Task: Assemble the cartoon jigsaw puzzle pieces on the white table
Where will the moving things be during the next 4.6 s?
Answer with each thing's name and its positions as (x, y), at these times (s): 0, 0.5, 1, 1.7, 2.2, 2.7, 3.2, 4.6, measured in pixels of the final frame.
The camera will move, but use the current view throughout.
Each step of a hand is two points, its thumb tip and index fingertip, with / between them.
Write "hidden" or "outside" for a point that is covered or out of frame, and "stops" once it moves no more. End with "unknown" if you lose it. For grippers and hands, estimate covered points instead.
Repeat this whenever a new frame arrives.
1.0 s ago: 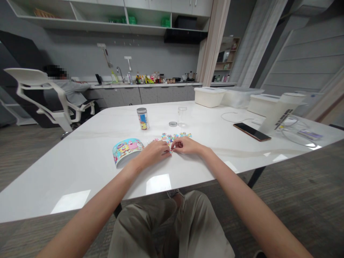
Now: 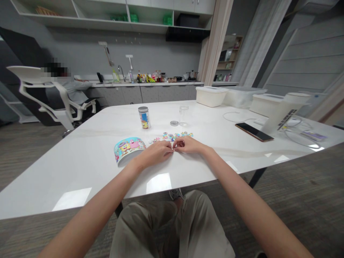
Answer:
left hand: (170, 153)/(172, 155) (172, 155)/(174, 153) (172, 156)/(172, 154) (159, 144)/(158, 144) (159, 153)/(156, 152) (157, 147)/(156, 149) unknown
right hand: (176, 149)/(173, 149) (177, 148)/(172, 148) (184, 136)/(182, 137) (188, 134)/(185, 135) (186, 135)/(184, 136) (188, 135)/(186, 132) (182, 139)/(181, 135) (183, 140)/(179, 137)

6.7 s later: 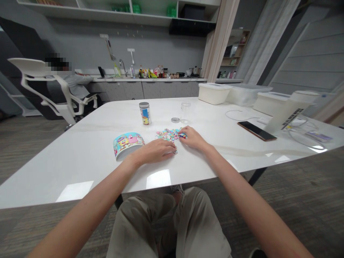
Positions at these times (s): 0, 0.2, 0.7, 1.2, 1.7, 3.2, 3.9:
left hand: (173, 154)/(176, 153) (171, 153)/(175, 152) (170, 153)/(173, 153) (167, 150)/(168, 152) stops

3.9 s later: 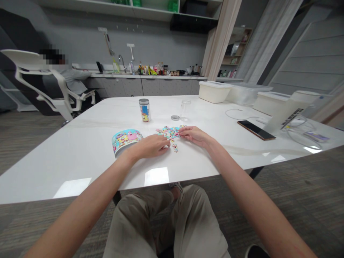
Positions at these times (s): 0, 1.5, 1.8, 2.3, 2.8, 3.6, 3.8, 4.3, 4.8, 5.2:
left hand: (166, 148)/(167, 150) (166, 149)/(167, 150) (166, 148)/(167, 150) (166, 148)/(167, 150) (165, 148)/(167, 150) (165, 149)/(167, 150) (166, 148)/(167, 150) (165, 148)/(166, 150) (165, 149)/(167, 150) (159, 140)/(159, 139)
right hand: (179, 134)/(179, 131) (178, 135)/(178, 132) (177, 135)/(179, 132) (178, 136)/(179, 131) (180, 136)/(179, 130) (181, 138)/(180, 131) (181, 139)/(179, 132) (184, 142)/(176, 138) (182, 140)/(175, 137) (187, 137)/(181, 134)

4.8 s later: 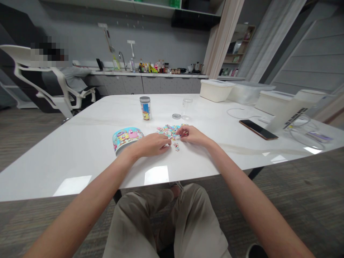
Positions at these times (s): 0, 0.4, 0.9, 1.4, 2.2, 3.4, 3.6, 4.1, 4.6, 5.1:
left hand: (166, 147)/(168, 148) (160, 139)/(160, 138) (153, 137)/(156, 139) (154, 137)/(158, 137) (154, 138)/(160, 138) (155, 137)/(158, 135) (155, 137)/(158, 135) (159, 138)/(161, 136) (159, 136)/(162, 137) (157, 135)/(158, 134)
right hand: (183, 139)/(177, 136) (188, 136)/(182, 133) (189, 134)/(180, 132) (192, 134)/(185, 132) (192, 142)/(185, 139) stops

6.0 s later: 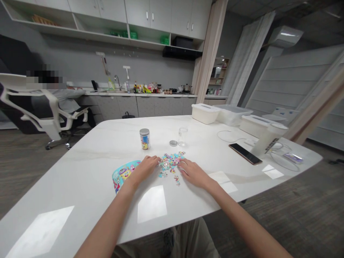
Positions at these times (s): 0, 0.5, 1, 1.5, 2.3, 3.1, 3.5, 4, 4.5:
single colorful puzzle piece: hidden hidden hidden (159, 160) (162, 160) (163, 159) (170, 154) (178, 146) (188, 151)
left hand: (156, 163)/(161, 166) (155, 164)/(157, 164) (157, 165)/(155, 167) (157, 166)/(156, 166) (159, 163)/(160, 162) (162, 162)/(160, 161) (159, 167)/(157, 169) (155, 168)/(154, 172) (153, 168)/(152, 175)
right hand: (180, 170)/(176, 167) (164, 161)/(160, 158) (164, 160)/(160, 159) (163, 174)/(163, 170) (162, 161)/(162, 159) (162, 160)/(161, 158) (170, 152)/(169, 148) (180, 147)/(177, 146) (190, 152)/(186, 151)

